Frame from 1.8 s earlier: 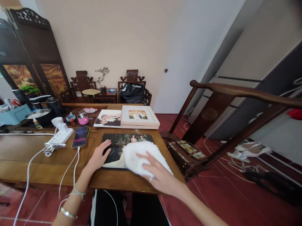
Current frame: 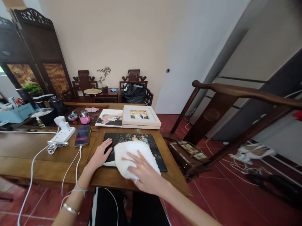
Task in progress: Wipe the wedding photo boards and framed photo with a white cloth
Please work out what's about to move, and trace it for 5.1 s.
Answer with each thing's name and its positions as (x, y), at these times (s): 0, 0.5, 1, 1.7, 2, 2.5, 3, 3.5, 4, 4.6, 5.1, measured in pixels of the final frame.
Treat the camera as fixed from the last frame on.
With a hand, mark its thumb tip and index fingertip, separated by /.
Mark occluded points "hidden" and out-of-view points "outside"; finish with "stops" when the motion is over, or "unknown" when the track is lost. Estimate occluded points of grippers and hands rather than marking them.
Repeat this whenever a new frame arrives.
white fluffy cloth: (134, 159) (133, 134) (134, 160) (131, 151) (131, 155) (130, 139) (139, 152) (123, 155) (132, 139) (135, 135) (148, 152)
right hand: (136, 176)/(127, 173) (127, 139)/(124, 137) (137, 177)/(127, 175) (129, 167)/(121, 163) (133, 173)/(123, 170) (124, 149)/(119, 144) (140, 165)/(132, 162) (122, 173)/(112, 170) (126, 144)/(122, 141) (132, 137)/(130, 133) (148, 163)/(147, 166)

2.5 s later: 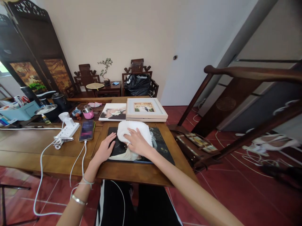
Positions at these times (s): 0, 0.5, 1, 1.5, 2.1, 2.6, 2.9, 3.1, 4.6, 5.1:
white fluffy cloth: (134, 133) (144, 146) (128, 149) (137, 133) (140, 128) (154, 146) (154, 132) (155, 130) (155, 141) (156, 139)
right hand: (128, 144)/(123, 138) (145, 159)/(137, 156) (127, 167)/(117, 164) (130, 139)/(126, 135) (136, 131)/(135, 127) (154, 157)/(153, 160) (153, 140)/(151, 136) (153, 137)/(150, 133) (158, 155)/(154, 156) (154, 150)/(152, 151)

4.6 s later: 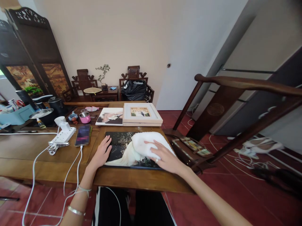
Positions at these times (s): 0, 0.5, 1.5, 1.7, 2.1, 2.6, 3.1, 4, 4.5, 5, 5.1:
white fluffy cloth: (151, 146) (151, 144) (149, 145) (152, 159) (145, 132) (155, 160) (149, 135) (148, 133) (155, 162) (143, 134) (142, 141)
right hand: (153, 160)/(150, 161) (150, 155)/(148, 155) (149, 157)/(146, 158) (157, 175)/(151, 176) (145, 139)/(139, 138) (163, 178)/(160, 182) (150, 143)/(145, 143) (147, 138)/(142, 136) (161, 181)/(160, 185) (140, 142)/(134, 141) (140, 152)/(134, 151)

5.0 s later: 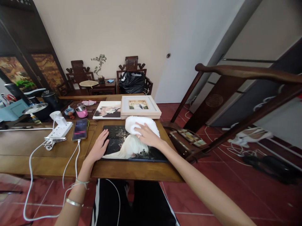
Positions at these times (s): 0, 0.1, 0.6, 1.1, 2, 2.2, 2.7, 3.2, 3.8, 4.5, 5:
white fluffy cloth: (141, 127) (140, 133) (134, 134) (129, 148) (122, 148) (130, 147) (116, 126) (150, 126) (155, 153) (148, 130) (152, 143)
left hand: (109, 139)/(110, 131) (109, 139)/(111, 132) (109, 140)/(111, 132) (108, 140)/(111, 132) (104, 135)/(107, 128) (109, 138)/(111, 132) (110, 140)/(112, 133) stops
right hand: (138, 135)/(132, 134) (138, 145)/(132, 144) (132, 145)/(126, 143) (129, 168)/(120, 166) (122, 166)/(114, 167) (135, 163)/(128, 163) (110, 129)/(106, 127) (147, 129)/(144, 126) (161, 169)/(158, 173) (148, 138)/(143, 137) (157, 157)/(154, 160)

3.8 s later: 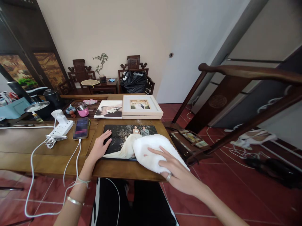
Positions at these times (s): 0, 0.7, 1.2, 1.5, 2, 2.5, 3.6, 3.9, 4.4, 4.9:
white fluffy cloth: (157, 154) (150, 130) (153, 143) (149, 127) (153, 149) (146, 125) (141, 133) (143, 148) (135, 128) (131, 138)
right hand: (162, 170)/(160, 173) (149, 138)/(145, 137) (158, 157)/(155, 160) (147, 134)/(143, 133) (157, 164)/(154, 166) (144, 132)/(139, 131) (140, 143)/(136, 144) (146, 164)/(141, 166) (129, 137)/(126, 135) (128, 150)/(125, 148)

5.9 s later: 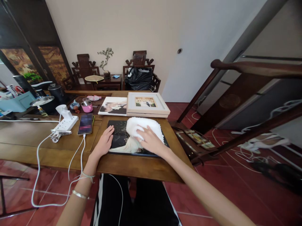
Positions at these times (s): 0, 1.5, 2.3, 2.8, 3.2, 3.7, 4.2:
white fluffy cloth: (144, 129) (141, 124) (154, 143) (154, 128) (158, 150) (149, 125) (146, 143)
right hand: (136, 137)/(133, 136) (135, 124)/(133, 121) (156, 157)/(153, 156) (151, 135)/(149, 131) (160, 164)/(154, 160) (144, 128)/(142, 125) (144, 154)/(139, 150)

